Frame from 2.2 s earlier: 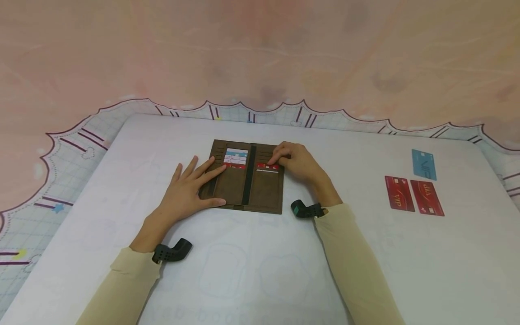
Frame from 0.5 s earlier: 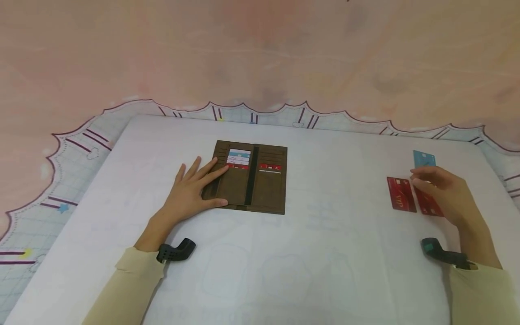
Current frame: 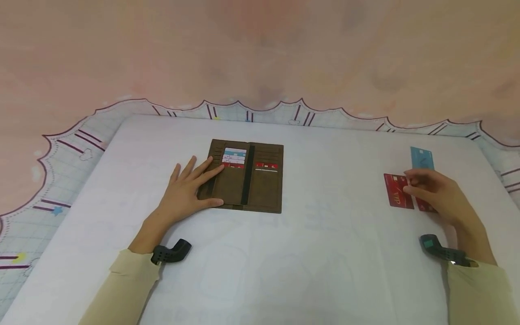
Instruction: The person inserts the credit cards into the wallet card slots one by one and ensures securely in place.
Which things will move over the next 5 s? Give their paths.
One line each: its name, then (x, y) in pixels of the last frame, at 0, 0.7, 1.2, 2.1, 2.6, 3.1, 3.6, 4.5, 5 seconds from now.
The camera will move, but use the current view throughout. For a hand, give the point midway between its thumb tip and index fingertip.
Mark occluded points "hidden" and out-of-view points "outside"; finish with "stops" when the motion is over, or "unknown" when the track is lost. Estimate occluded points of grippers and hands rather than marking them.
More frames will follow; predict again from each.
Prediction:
red VIP card: (398, 190) (399, 191) (400, 189) (403, 189) (401, 176) (372, 154) (337, 145) (285, 139) (276, 144)
right hand: (400, 181) (389, 186) (387, 185) (398, 176) (398, 160) (373, 138) (335, 131) (286, 127) (277, 133)

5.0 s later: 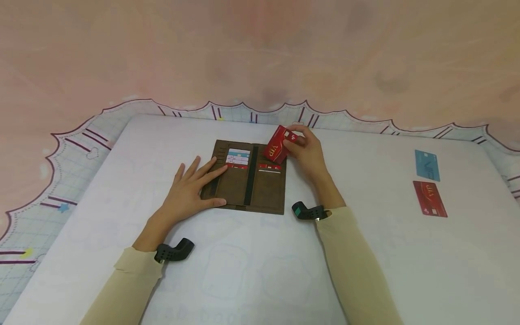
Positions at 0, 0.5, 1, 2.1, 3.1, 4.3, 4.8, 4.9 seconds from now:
red VIP card: (280, 145) (279, 146) (275, 148) (272, 151) (272, 153) (271, 157) stops
right hand: (281, 135) (279, 137) (276, 139) (274, 142) (273, 144) (271, 150) stops

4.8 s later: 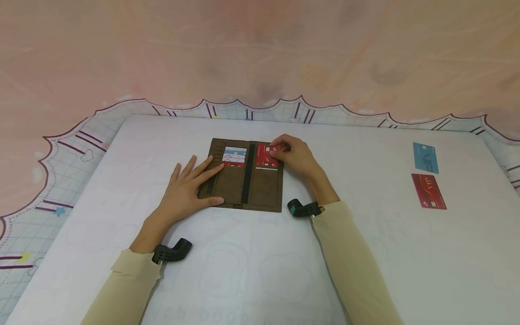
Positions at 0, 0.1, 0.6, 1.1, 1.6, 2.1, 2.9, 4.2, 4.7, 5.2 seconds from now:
right hand: (266, 150) (266, 150) (266, 152) (267, 152) (268, 155) (270, 155) (270, 156) (311, 136) (369, 152) (409, 173)

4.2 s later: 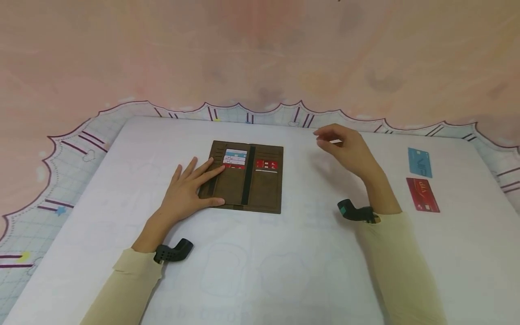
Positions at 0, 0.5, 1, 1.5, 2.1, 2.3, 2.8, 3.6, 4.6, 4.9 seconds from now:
red VIP card: (423, 195) (423, 195) (423, 195) (423, 195) (423, 195) (422, 194) (423, 193) (427, 195) (423, 185) (412, 177)
right hand: (310, 140) (366, 155) (404, 177) (416, 185) (412, 188) (410, 188) (411, 188) (419, 180) (424, 169) (413, 161)

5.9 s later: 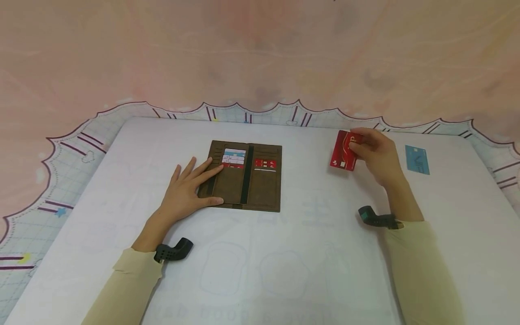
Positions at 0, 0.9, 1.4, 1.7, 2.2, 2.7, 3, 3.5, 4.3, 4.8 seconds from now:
red VIP card: (346, 150) (302, 137) (286, 133) (281, 136) (273, 140) (271, 143) (269, 145) (268, 148) (267, 151) (266, 152)
right hand: (345, 136) (301, 124) (286, 122) (283, 124) (275, 131) (273, 135) (272, 136) (268, 139) (266, 142) (266, 145)

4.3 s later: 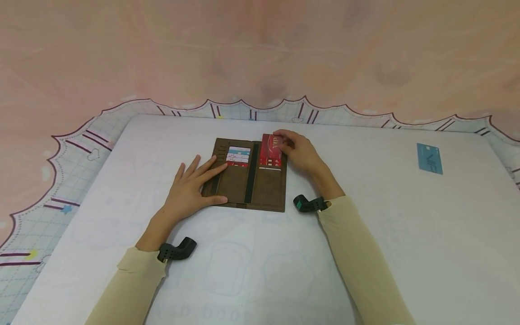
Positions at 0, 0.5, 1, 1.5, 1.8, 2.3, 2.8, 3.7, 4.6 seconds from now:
right hand: (272, 140) (271, 143) (271, 145) (272, 146) (272, 146) (272, 148) stops

